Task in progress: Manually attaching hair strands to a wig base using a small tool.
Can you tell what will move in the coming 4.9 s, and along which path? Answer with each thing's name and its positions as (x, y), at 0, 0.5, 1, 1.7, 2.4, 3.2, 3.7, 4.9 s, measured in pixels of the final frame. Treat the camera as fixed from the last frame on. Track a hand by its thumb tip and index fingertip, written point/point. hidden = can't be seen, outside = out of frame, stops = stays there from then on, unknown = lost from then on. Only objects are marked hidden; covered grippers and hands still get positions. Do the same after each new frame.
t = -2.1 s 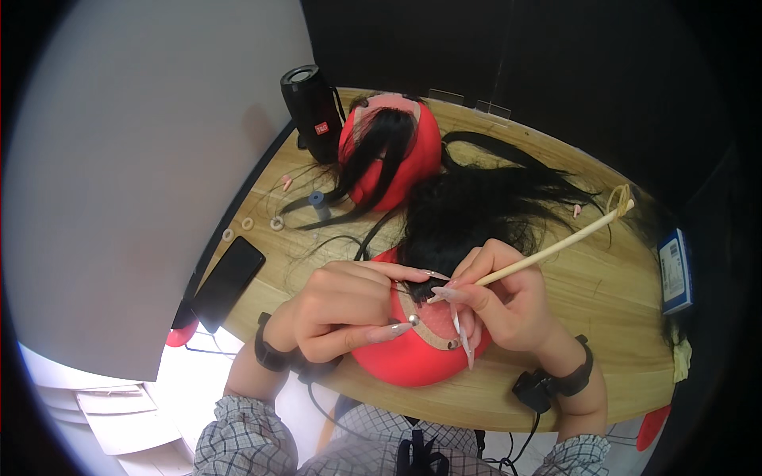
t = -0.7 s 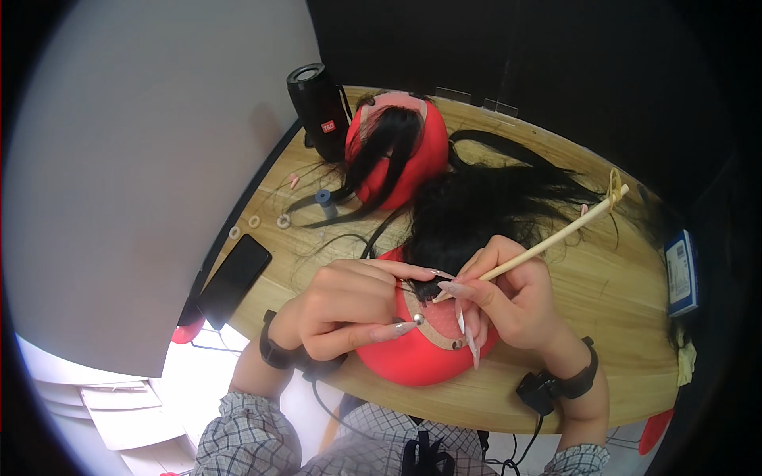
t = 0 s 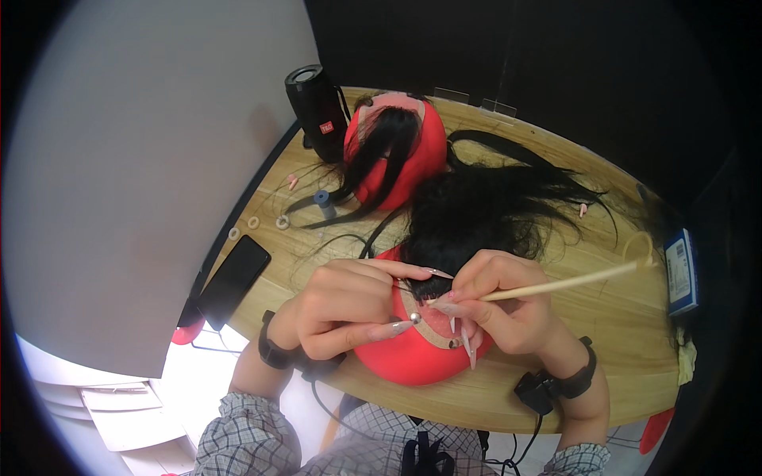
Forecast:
wooden hook tool with rubber band: (533, 289) (537, 276) (535, 268) (537, 271) (537, 269) (536, 266) (538, 268) (532, 256)

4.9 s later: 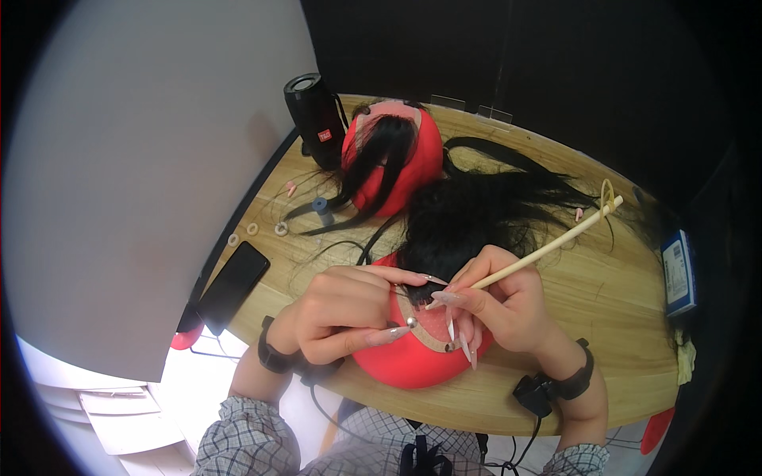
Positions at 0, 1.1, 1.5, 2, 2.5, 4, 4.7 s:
wooden hook tool with rubber band: (526, 261) (510, 241) (507, 236) (505, 235) (508, 238) (512, 246) (516, 241)
right hand: (457, 288)/(456, 295) (460, 262)/(451, 293) (462, 258)/(448, 289) (460, 257)/(445, 286) (455, 268)/(446, 284) (451, 279)/(440, 292) (464, 266)/(448, 285)

